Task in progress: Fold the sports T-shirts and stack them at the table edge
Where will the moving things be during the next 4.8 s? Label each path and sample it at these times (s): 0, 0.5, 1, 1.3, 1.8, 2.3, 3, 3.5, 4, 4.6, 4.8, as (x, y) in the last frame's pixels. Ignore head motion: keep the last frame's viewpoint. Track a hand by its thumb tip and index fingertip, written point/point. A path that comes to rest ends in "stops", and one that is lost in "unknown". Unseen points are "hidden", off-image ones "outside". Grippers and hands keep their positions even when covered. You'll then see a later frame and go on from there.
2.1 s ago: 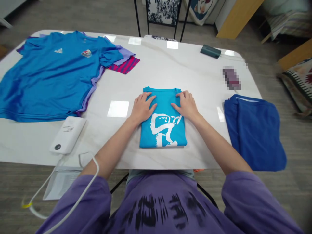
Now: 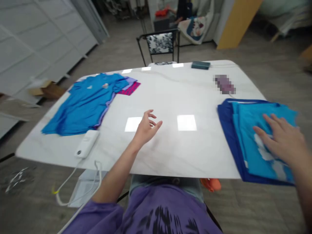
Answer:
blue sports T-shirt with chest logos: (85, 103) (85, 103) (85, 108) (83, 106) (90, 106) (155, 127) (163, 131) (165, 136) (158, 136) (173, 136) (176, 136)
left hand: (160, 122)/(153, 112) (89, 126)/(88, 124) (77, 122)/(79, 124) (59, 120)/(63, 121) (63, 124)/(63, 124) (195, 182)/(192, 167) (108, 163)/(109, 154) (110, 168)/(110, 169) (107, 168)/(105, 171) (145, 186)/(144, 181) (151, 161)/(155, 154)

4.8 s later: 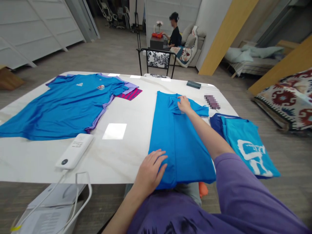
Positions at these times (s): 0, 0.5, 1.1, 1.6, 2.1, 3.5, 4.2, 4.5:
blue sports T-shirt with chest logos: (178, 143) (174, 141) (173, 138) (173, 138) (170, 135) (162, 141) (164, 131) (164, 135)
left hand: (166, 167)/(169, 159) (164, 158)/(163, 142) (208, 186)/(207, 175) (210, 182)/(209, 181) (189, 172)/(191, 172) (163, 96)/(160, 95) (168, 102)/(167, 96) (168, 106)/(166, 99)
right hand: (177, 101)/(178, 98) (161, 103)/(167, 97) (202, 109)/(207, 107) (206, 107)/(205, 101) (184, 91)/(184, 89) (185, 97)/(184, 95) (179, 98)/(179, 97) (179, 103)/(180, 98)

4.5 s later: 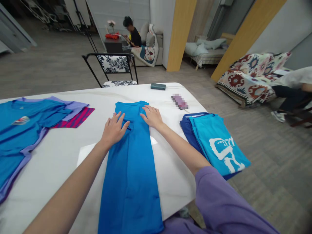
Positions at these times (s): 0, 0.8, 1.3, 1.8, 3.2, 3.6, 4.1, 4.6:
blue sports T-shirt with chest logos: (132, 161) (132, 170) outside (131, 158) (211, 144) (220, 142) (221, 146) hidden
left hand: (128, 123)/(125, 114) outside/(119, 233) outside (105, 139)/(103, 134) unknown
right hand: (141, 115)/(142, 109) (166, 218)/(154, 217) outside (142, 129)/(146, 123) outside/(295, 123) (240, 117)/(244, 109) (215, 140)/(212, 125) (150, 137)/(150, 130)

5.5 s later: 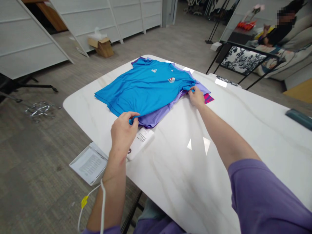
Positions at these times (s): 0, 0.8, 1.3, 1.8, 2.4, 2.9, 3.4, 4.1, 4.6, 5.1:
blue sports T-shirt with chest logos: (144, 90) (203, 153) (242, 189) (245, 184) (247, 193) (219, 185) (210, 175) (285, 226) (245, 195) (249, 188)
left hand: (135, 118)/(139, 115) outside (217, 195)/(221, 176) (182, 204)/(189, 182) (178, 204)/(176, 181) (165, 192)/(159, 188) (166, 195)/(160, 195) outside (229, 230)/(247, 214) (228, 229)/(244, 209)
right hand: (188, 90)/(189, 91) (288, 130)/(288, 133) (285, 209)/(290, 188) outside/(298, 231) outside/(288, 229) (200, 111)/(201, 113) (190, 98)/(192, 100) unknown

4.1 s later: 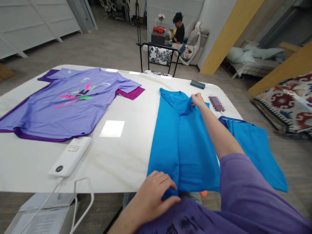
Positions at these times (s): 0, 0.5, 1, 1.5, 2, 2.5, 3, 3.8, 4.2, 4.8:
blue sports T-shirt with chest logos: (184, 143) (180, 142) (178, 136) (174, 132) (174, 133) (176, 134) (175, 133) (171, 129) (168, 131) (167, 132)
left hand: (177, 193)/(175, 189) (169, 169)/(173, 151) (168, 169)/(172, 150) (168, 158)/(168, 139) (167, 159)/(167, 139) (172, 160)/(173, 144) (223, 189)/(220, 174) (192, 167)/(199, 169) (166, 173)/(169, 166) (170, 165)/(174, 148)

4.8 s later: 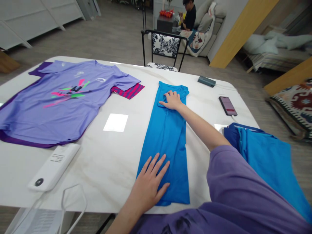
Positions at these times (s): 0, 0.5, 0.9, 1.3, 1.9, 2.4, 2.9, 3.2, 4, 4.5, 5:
blue sports T-shirt with chest logos: (166, 140) (166, 138) (164, 142) (164, 136) (165, 132) (164, 134) (164, 135) (162, 142) (168, 150) (171, 189) (177, 141)
left hand: (166, 182)/(172, 163) (164, 186)/(171, 163) (169, 118)/(168, 109) (166, 109)/(162, 102) (168, 111)/(162, 102) (168, 111)/(163, 100) (170, 111)/(163, 100) (160, 105)/(156, 95) (146, 224)/(155, 197) outside (162, 114)/(159, 108)
right hand: (159, 103)/(163, 96) (183, 93)/(184, 91) (181, 87)/(182, 86) (185, 88)/(186, 88) unknown

